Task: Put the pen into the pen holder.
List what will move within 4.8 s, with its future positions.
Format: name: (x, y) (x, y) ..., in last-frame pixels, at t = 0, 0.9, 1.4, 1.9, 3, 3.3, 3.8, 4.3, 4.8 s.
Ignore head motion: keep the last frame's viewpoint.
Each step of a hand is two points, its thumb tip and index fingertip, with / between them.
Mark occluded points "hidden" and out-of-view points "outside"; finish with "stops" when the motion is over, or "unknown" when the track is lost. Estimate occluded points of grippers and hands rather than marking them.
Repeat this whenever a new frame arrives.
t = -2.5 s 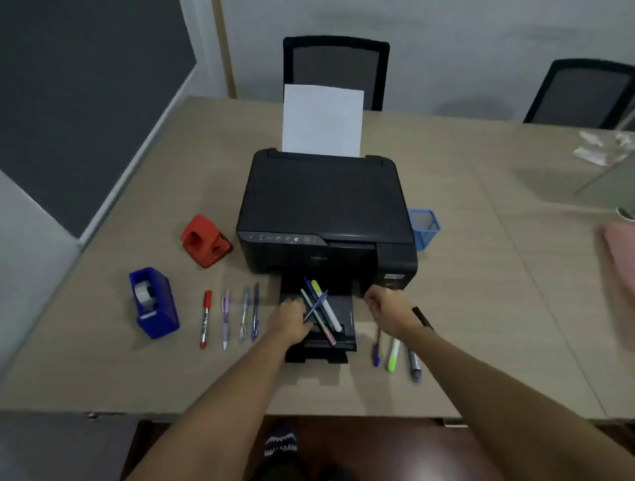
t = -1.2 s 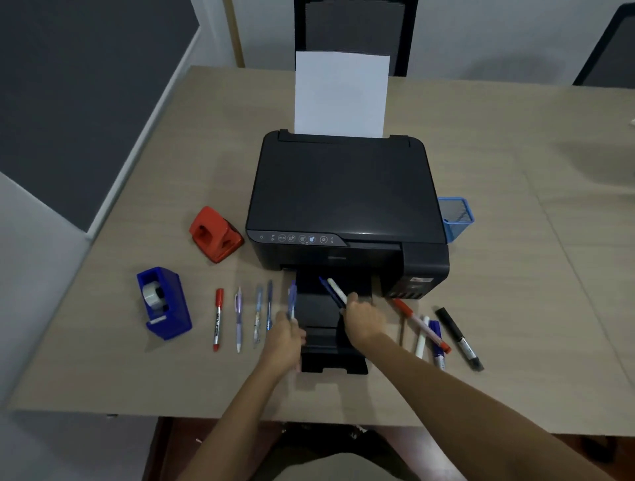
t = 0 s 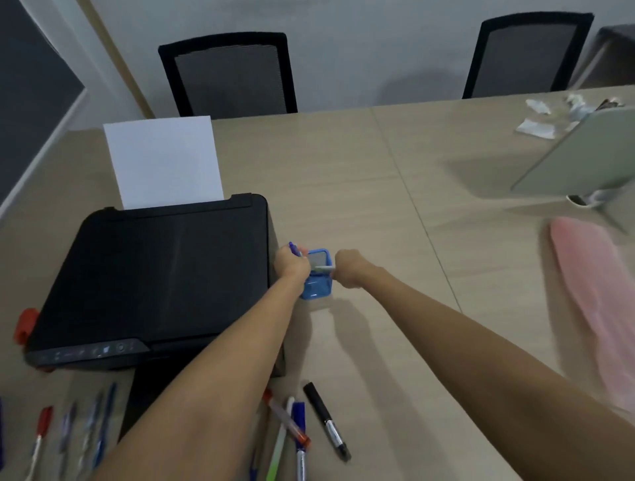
black marker: (326, 420) (317, 413) (312, 410) (335, 391) (327, 246) (327, 252) (324, 262) (322, 271) (322, 271)
orange-capped marker: (287, 419) (287, 419) (309, 391) (338, 387) (337, 242) (337, 248) (327, 269) stops
white pen with green cap: (280, 441) (280, 441) (280, 441) (286, 418) (295, 262) (304, 266) stops
tan pen with blue cap: (259, 444) (259, 444) (265, 408) (282, 413) hidden hidden hidden hidden hidden
left hand: (298, 253)/(305, 252) (248, 455)/(258, 467) (249, 434)/(252, 427) (269, 442)/(268, 426) (296, 266)/(302, 259) (296, 253)/(305, 256) (287, 262)/(307, 264) (249, 426)/(258, 429) (78, 455)/(82, 463)
right hand: (335, 272)/(341, 272) (285, 408)/(293, 404) (321, 416)/(325, 410) (341, 413)/(354, 407) (321, 257)/(321, 257) (320, 259)/(320, 263) (335, 242)/(324, 252) (346, 333)/(347, 335) (294, 419)/(304, 424)

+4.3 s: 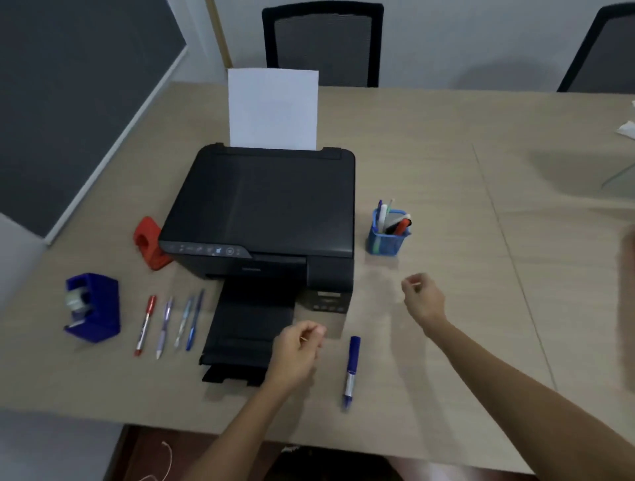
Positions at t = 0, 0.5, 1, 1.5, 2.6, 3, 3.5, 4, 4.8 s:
thick blue marker: (351, 371) (350, 369) (376, 317) (429, 205) (400, 207) (391, 208) stops
red and white marker: (145, 324) (145, 324) (145, 324) (145, 324) (145, 324) (145, 324) (136, 302) (117, 294) (375, 161)
purple and white pen: (164, 327) (164, 327) (164, 327) (164, 327) (164, 327) (164, 327) (164, 327) (130, 294) (381, 163)
light blue pen: (184, 321) (184, 321) (184, 321) (184, 321) (184, 321) (184, 321) (181, 325) (138, 304) (436, 215)
dark blue pen: (195, 319) (195, 319) (149, 295) (357, 195) hidden hidden hidden hidden hidden
left hand: (321, 331)/(328, 336) (177, 330)/(179, 337) (153, 308)/(161, 314) (341, 187)/(342, 190) (216, 185)/(219, 173) (126, 321)/(131, 315) (143, 318)/(145, 314) (130, 312)/(137, 310) (379, 191)/(388, 186)
right hand: (407, 283)/(406, 286) (345, 348)/(354, 354) (375, 304)/(379, 310) (445, 198)/(451, 195) (317, 122)/(312, 120) (122, 265)/(122, 262) (180, 322)/(193, 317) (139, 297)/(139, 304) (434, 209)/(432, 210)

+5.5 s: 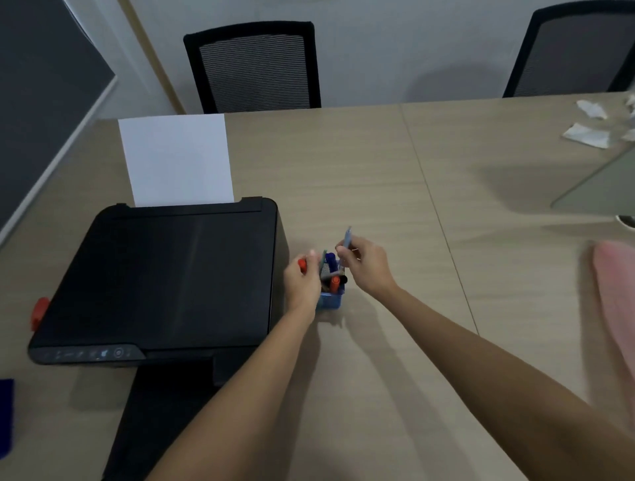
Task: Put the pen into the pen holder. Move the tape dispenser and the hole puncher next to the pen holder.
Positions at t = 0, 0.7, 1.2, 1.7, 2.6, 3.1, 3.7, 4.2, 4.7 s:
blue tape dispenser: (6, 417) (6, 417) (6, 417) (6, 417) (6, 417) (10, 413) outside (180, 287) (338, 334)
red hole puncher: (40, 313) (40, 313) (40, 313) (40, 313) (40, 313) (42, 335) outside (253, 186) (405, 275)
red and white marker: (303, 265) (312, 266) (319, 268) stops
purple and white pen: (302, 253) (319, 265) (310, 263) stops
light blue pen: (345, 246) (338, 235) stops
left hand: (313, 252)/(322, 264) (312, 262)/(318, 267) (299, 264)/(326, 265) (299, 236)/(324, 247) outside outside outside (104, 379)/(123, 341) (351, 363)/(337, 365)
right hand: (341, 247)/(339, 255) (354, 274)/(347, 256) (349, 295)/(343, 259) (344, 273)/(343, 245) outside (31, 329)/(55, 308) outside (263, 178)/(271, 171) (413, 270)/(421, 267)

